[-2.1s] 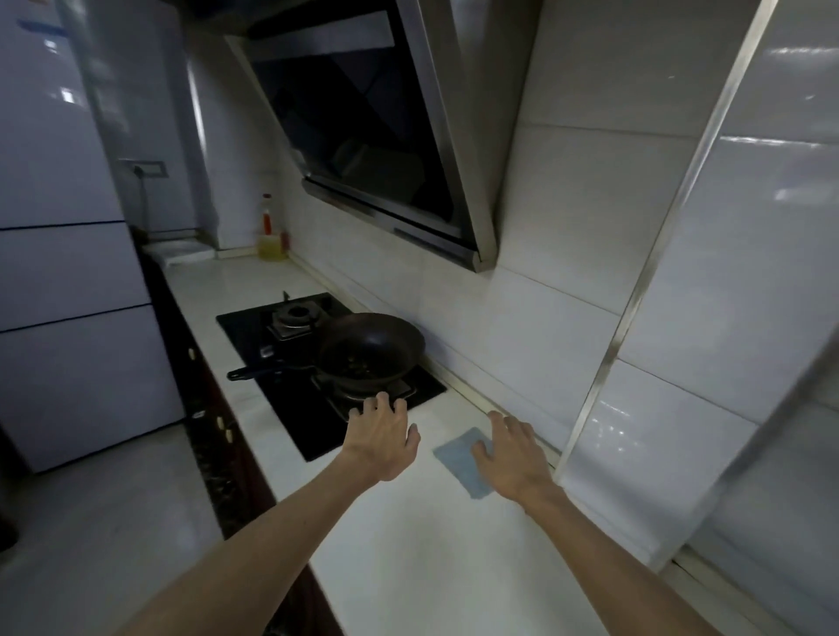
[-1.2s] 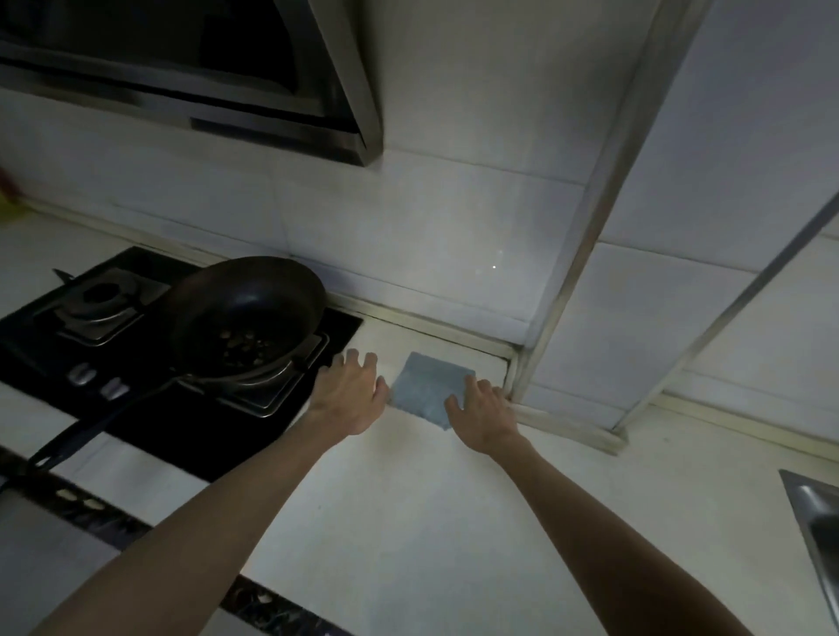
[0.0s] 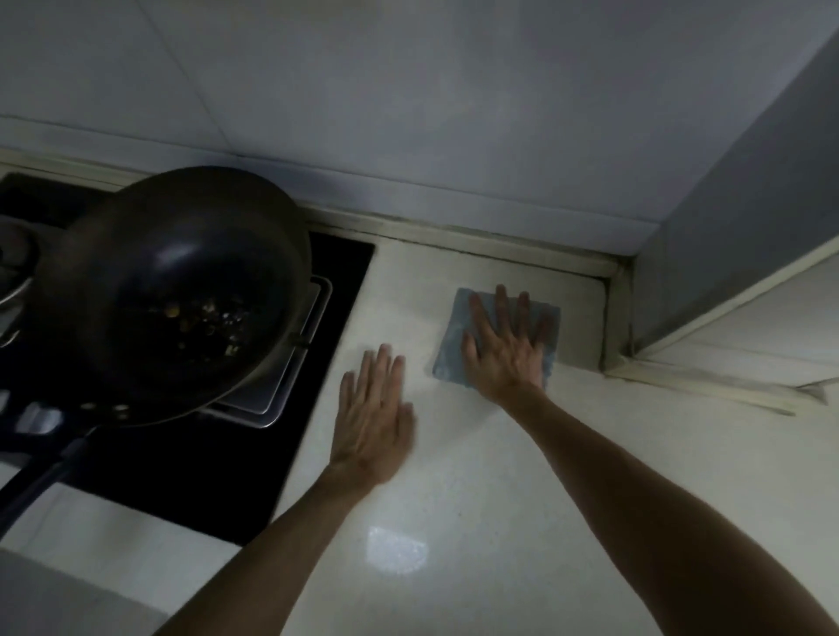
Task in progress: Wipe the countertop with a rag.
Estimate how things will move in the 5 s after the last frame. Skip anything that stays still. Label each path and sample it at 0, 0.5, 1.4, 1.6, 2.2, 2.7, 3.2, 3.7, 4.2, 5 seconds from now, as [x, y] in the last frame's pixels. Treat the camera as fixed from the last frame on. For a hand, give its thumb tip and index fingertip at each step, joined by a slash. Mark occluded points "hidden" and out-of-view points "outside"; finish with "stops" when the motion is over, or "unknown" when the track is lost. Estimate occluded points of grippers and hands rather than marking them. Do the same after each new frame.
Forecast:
blue-gray square rag: [497, 342] [485, 369] [519, 417] [461, 469] [618, 465] [477, 520] [607, 477] [495, 484] [509, 407] [506, 332]
right hand: [464, 333]/[482, 291] [448, 367]/[467, 322] [474, 411]/[501, 359] [415, 476]/[435, 415] [564, 460]/[601, 401] [429, 523]/[447, 459] [553, 474]/[588, 412] [442, 494]/[463, 427] [461, 409]/[481, 353] [466, 330]/[485, 283]

